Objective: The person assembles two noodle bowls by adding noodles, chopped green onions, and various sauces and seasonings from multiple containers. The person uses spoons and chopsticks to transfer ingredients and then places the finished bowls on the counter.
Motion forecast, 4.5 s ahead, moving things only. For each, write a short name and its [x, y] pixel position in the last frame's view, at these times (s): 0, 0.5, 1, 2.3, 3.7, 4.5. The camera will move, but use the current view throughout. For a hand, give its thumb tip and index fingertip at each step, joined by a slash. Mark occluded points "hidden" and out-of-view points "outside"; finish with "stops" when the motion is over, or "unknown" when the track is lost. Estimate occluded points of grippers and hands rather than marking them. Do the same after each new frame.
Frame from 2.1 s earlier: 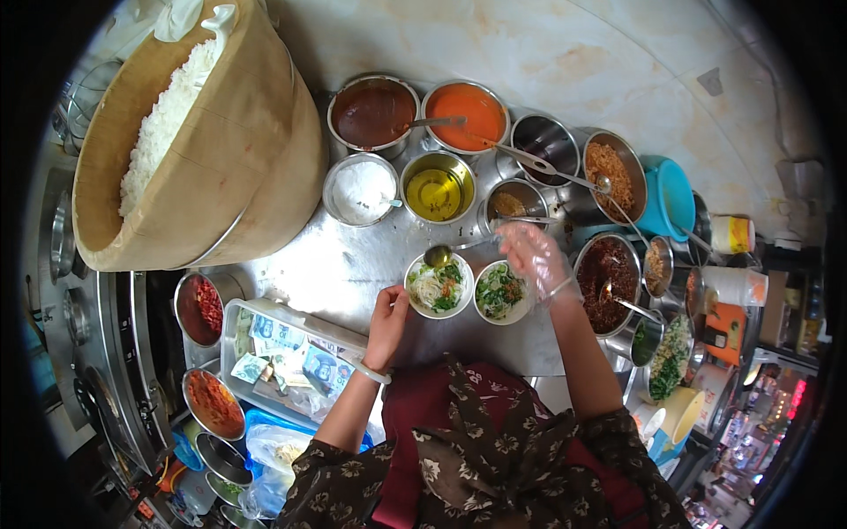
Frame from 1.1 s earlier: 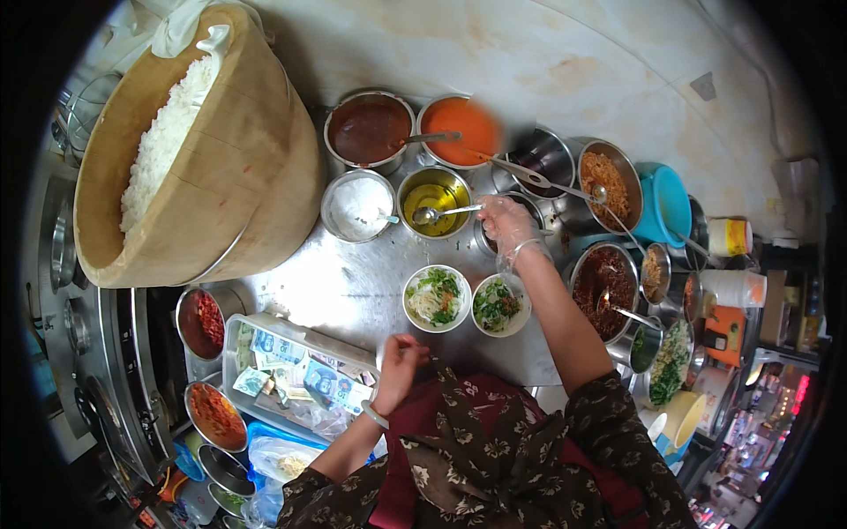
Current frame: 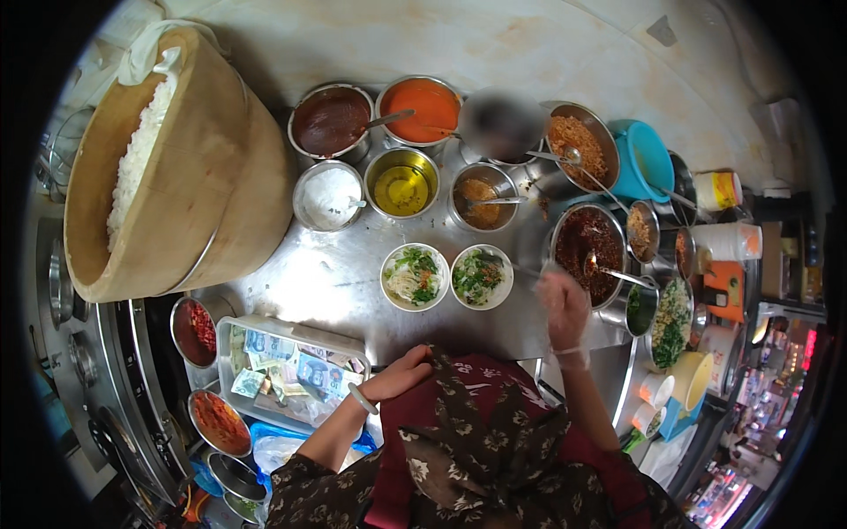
white plastic seasoning spoon: [349, 204] [349, 204] [335, 206] [410, 243] [350, 203] [502, 269]
left hand: [431, 366]/[439, 360] [407, 309]/[412, 312] [379, 292]/[374, 283] [361, 282]/[362, 274] [337, 260]/[337, 252] [367, 271]/[370, 261]
right hand: [546, 282]/[543, 275] [419, 189]/[424, 182] [347, 205]/[343, 201] [451, 262]/[440, 252] [377, 188]/[372, 191] [532, 283]/[529, 275]

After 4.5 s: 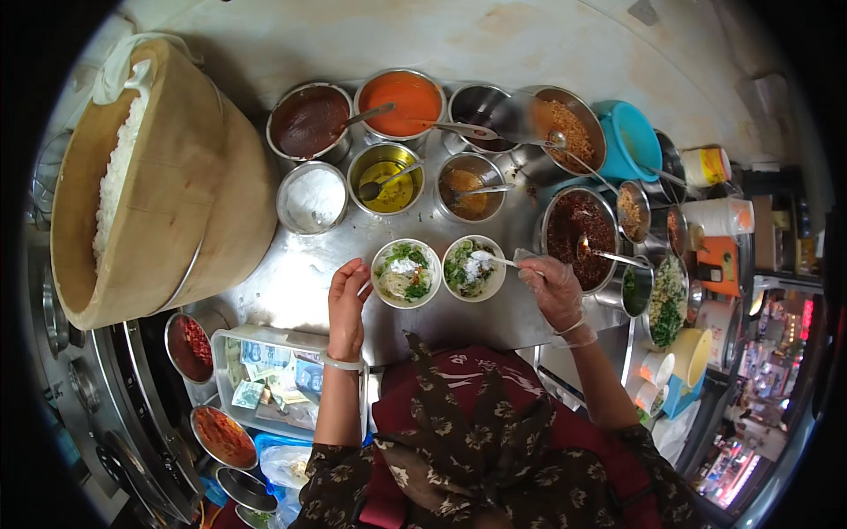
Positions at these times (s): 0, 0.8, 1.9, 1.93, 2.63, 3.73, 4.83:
white plastic seasoning spoon: [494, 259] [474, 260] [341, 202] [345, 201] [359, 203] hidden [330, 196]
white paper noodle bowl: [406, 272] [406, 272] [406, 272] [406, 272] [370, 257] [300, 194] [406, 247]
metal ladle for brown sauce: [361, 118] [361, 118] [361, 118] [361, 118] [361, 118] [349, 116] [534, 249]
left hand: [357, 271]/[359, 261] [360, 272]/[361, 263] [391, 288]/[386, 290] [391, 288]/[386, 290] [361, 290]/[361, 260] [309, 226]/[312, 219] [381, 275]/[385, 259]
right hand: [526, 271]/[522, 263] [513, 269]/[505, 263] [365, 181]/[360, 187] [373, 179]/[365, 185] [398, 216]/[394, 203] [393, 96]/[377, 105] [630, 289]/[597, 288]

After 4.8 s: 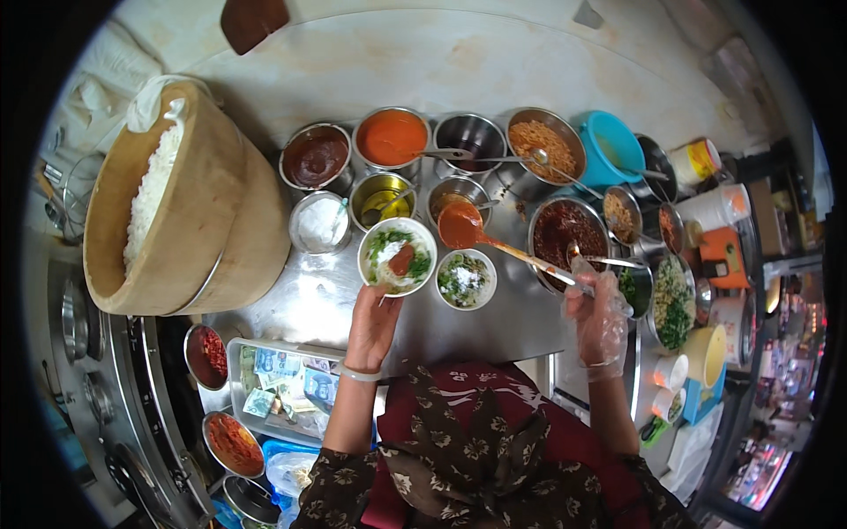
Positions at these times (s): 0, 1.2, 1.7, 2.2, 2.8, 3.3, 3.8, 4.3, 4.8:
white paper noodle bowl: [397, 257] [408, 226] [360, 250] [377, 255] [395, 238] [394, 203] [409, 211] [426, 235] [382, 262]
metal ladle for brown sauce: [513, 251] [481, 249] [344, 162] [355, 159] stops
metal ladle for orange sauce: [431, 153] [431, 153] [431, 153] [429, 150] [407, 127] [424, 132] [455, 191] [502, 231] [500, 299]
left hand: [379, 286]/[385, 273] [389, 253]/[392, 243] [352, 281]/[355, 261] [364, 288]/[365, 273] [380, 271]/[381, 254] [384, 235]/[390, 225] [398, 239]/[399, 220] [408, 262]/[411, 250] [366, 292]/[373, 280]
right hand: [609, 276]/[578, 281] [576, 264]/[551, 268] [354, 168]/[349, 166] [439, 162]/[452, 164] [430, 149]/[427, 143] [463, 137]/[452, 142] [522, 205]/[504, 210] [574, 243]/[544, 249] [518, 358]/[519, 342]

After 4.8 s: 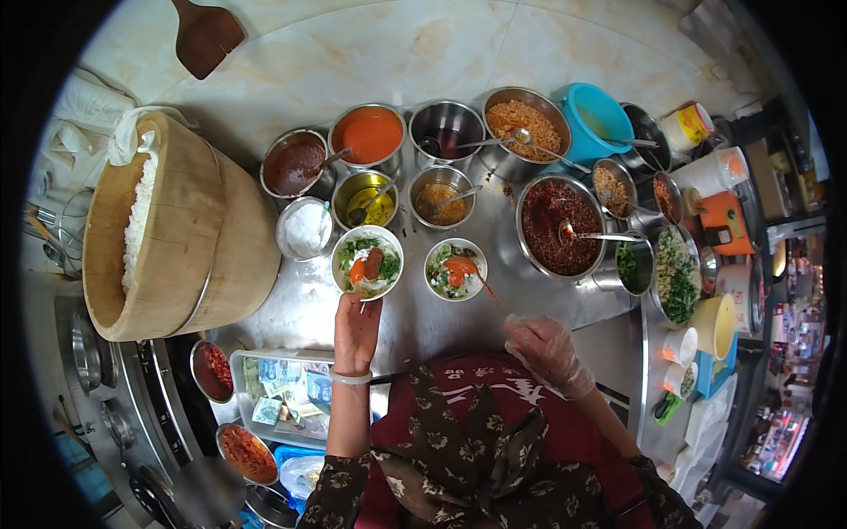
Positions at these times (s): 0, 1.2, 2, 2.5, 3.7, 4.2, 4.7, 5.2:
white paper noodle bowl: [367, 262] [399, 219] [413, 249] [375, 280] [397, 286] stops
metal ladle for orange sauce: [487, 288] [407, 138] [381, 156] stops
metal ladle for soy sauce: [476, 144] [476, 144] [467, 146] [471, 147] [477, 147] [469, 163] [490, 146] [476, 140]
left hand: [356, 293]/[363, 280] [384, 244]/[387, 226] [391, 276]/[393, 253] [360, 307]/[363, 290] [420, 165]/[410, 166] [419, 156]/[414, 155] [417, 156]/[410, 157] [415, 152]/[409, 148]
right hand: [514, 346]/[513, 330] [444, 157]/[434, 153] [481, 132]/[478, 138] [476, 178]/[478, 174] [489, 164]/[489, 161] [499, 156]/[489, 162] [536, 137]/[520, 145] [504, 159]/[497, 154]

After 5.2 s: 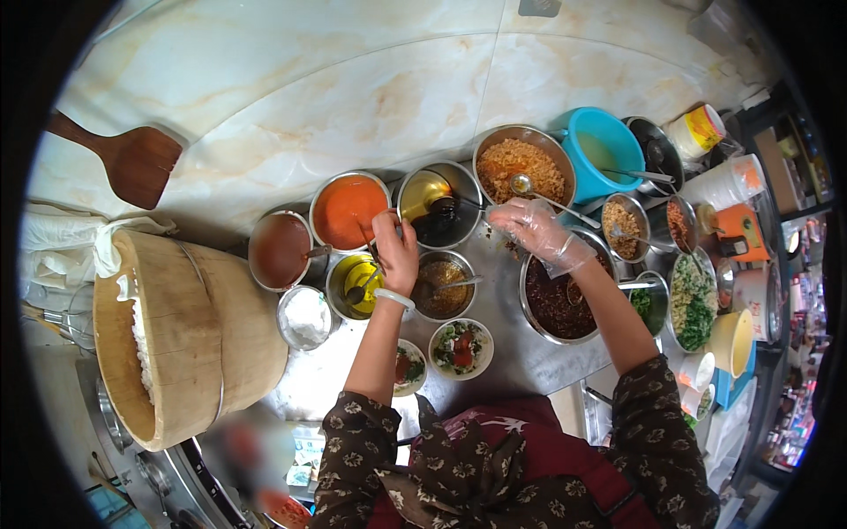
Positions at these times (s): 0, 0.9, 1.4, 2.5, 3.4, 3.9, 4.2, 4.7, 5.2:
white paper noodle bowl: [406, 366] [406, 366] [406, 366] [406, 366] [406, 366] [406, 366] [406, 366] [392, 361] [379, 361]
metal ladle for soy sauce: [470, 202] [486, 206] [520, 291] [510, 332] [447, 346] [442, 358] [491, 280] [440, 220] [405, 217]
left hand: [405, 222]/[398, 219] [413, 218]/[396, 208] [408, 316]/[398, 297] [393, 391]/[396, 387] [392, 388]/[401, 385] [396, 390]/[404, 386] [438, 427]/[444, 410] [384, 381]/[383, 382] [368, 385]/[373, 370]
right hand: [503, 225]/[494, 218] [537, 187]/[523, 200] [586, 280]/[568, 293] [567, 355]/[551, 349] [491, 380]/[480, 369] [484, 405]/[479, 395] [562, 297]/[542, 300] [456, 236]/[458, 222] [643, 153]/[633, 166]

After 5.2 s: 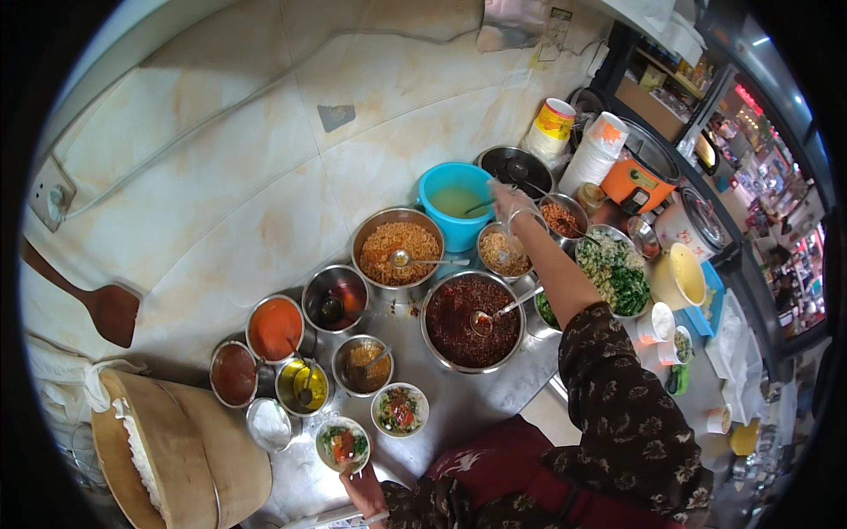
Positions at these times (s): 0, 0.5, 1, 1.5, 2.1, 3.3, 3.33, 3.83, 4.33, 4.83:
white paper noodle bowl: [343, 444] [363, 439] [484, 314] [503, 264] [501, 248] [500, 257] [500, 261] [498, 328] [473, 393] [457, 444]
large metal broth ladle: [486, 204] [477, 201] [490, 193] [513, 182] [506, 178] [518, 180] [517, 180] [498, 185] [515, 194] [456, 359]
left hand: [346, 470]/[347, 457] [366, 476]/[355, 448] [475, 353]/[460, 336] [492, 300]/[482, 294] [490, 277]/[488, 273] [493, 285]/[485, 278] [494, 289]/[485, 282] [493, 367]/[482, 353] [474, 426]/[461, 412] [463, 469]/[457, 455]
right hand: [493, 178]/[494, 194] [475, 206]/[476, 204] [509, 179]/[503, 187] [523, 202]/[521, 195] [522, 174]/[513, 177] [532, 183]/[528, 177] [530, 187]/[525, 181] [517, 172]/[508, 178] [548, 161]/[535, 168] [481, 317]/[471, 324]

